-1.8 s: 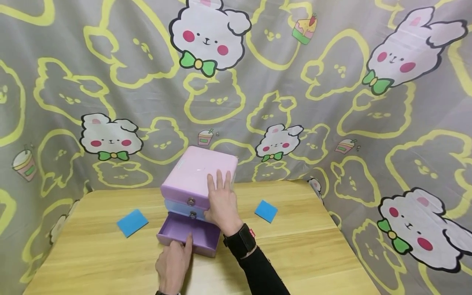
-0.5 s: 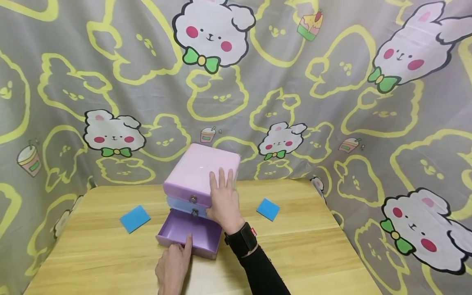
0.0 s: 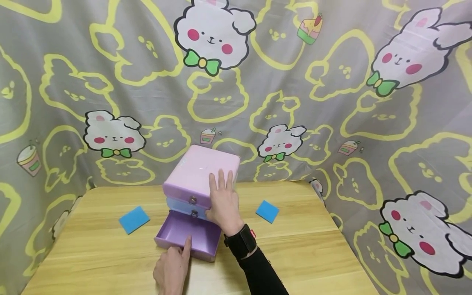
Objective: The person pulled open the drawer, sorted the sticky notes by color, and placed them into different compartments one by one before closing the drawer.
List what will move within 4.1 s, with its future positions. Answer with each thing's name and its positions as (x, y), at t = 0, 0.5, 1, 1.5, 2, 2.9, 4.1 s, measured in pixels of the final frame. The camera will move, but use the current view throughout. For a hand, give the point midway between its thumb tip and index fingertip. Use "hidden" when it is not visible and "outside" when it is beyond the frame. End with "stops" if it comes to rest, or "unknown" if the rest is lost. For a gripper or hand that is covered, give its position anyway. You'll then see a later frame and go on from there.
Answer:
blue sticky note pad: (134, 220) (134, 220) (134, 220) (134, 220) (134, 220) (141, 220) (144, 222)
left hand: (186, 252) (185, 252) (167, 236) (154, 219) (144, 214) (140, 225) (140, 227)

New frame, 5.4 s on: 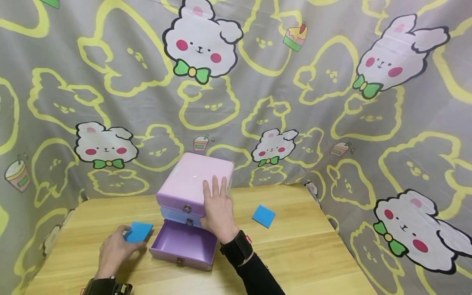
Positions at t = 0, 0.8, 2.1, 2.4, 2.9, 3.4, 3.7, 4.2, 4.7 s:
blue sticky note pad: (138, 233) (139, 234) (141, 232) (143, 234) (149, 236) (155, 238) (154, 240) (160, 242) (161, 242)
left hand: (135, 237) (135, 238) (137, 239) (138, 240) (146, 244) (151, 247) (151, 249) (155, 250) (156, 251)

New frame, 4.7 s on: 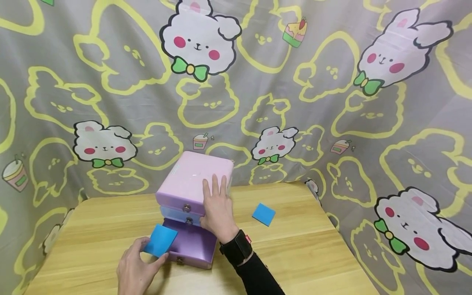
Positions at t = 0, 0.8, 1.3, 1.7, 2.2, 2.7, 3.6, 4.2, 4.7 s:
blue sticky note pad: (160, 241) (164, 239) (167, 237) (171, 235) (175, 235) (179, 235) (182, 236) (184, 238) (182, 241)
left hand: (155, 250) (159, 248) (165, 246) (167, 245) (173, 243) (176, 243) (181, 243) (180, 243) (177, 242)

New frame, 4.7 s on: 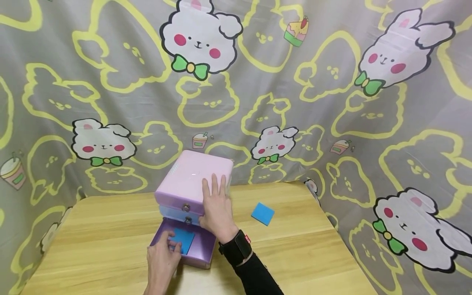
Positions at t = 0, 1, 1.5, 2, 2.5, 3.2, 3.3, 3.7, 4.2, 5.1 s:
purple plastic drawer: (187, 245) (187, 245) (187, 245) (183, 244) (183, 244) (184, 242) (183, 243) (184, 241) (185, 239) (186, 235)
left hand: (176, 241) (173, 249) (181, 260) (181, 263) (182, 262) (182, 259) (184, 258) (184, 257) (186, 253) (190, 250)

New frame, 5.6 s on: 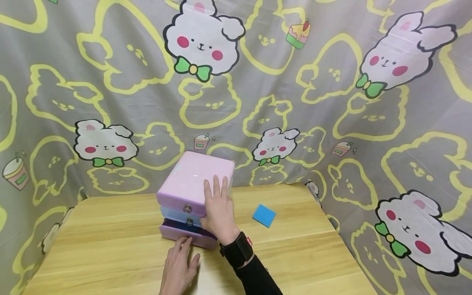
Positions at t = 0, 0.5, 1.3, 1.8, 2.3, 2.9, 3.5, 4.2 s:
purple plastic drawer: (188, 234) (188, 233) (188, 232) (188, 232) (187, 239) (184, 244) (189, 249) (189, 249)
left hand: (194, 248) (194, 247) (194, 247) (194, 240) (191, 252) (187, 262) (186, 236) (191, 202)

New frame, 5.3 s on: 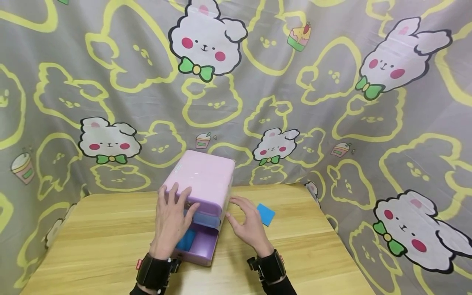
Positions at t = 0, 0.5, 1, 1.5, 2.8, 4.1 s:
blue sticky note pad: (265, 215) (265, 215) (265, 215) (260, 214) (261, 216) (256, 209)
right hand: (227, 208) (245, 206) (255, 205) (263, 209) (266, 217) (266, 211)

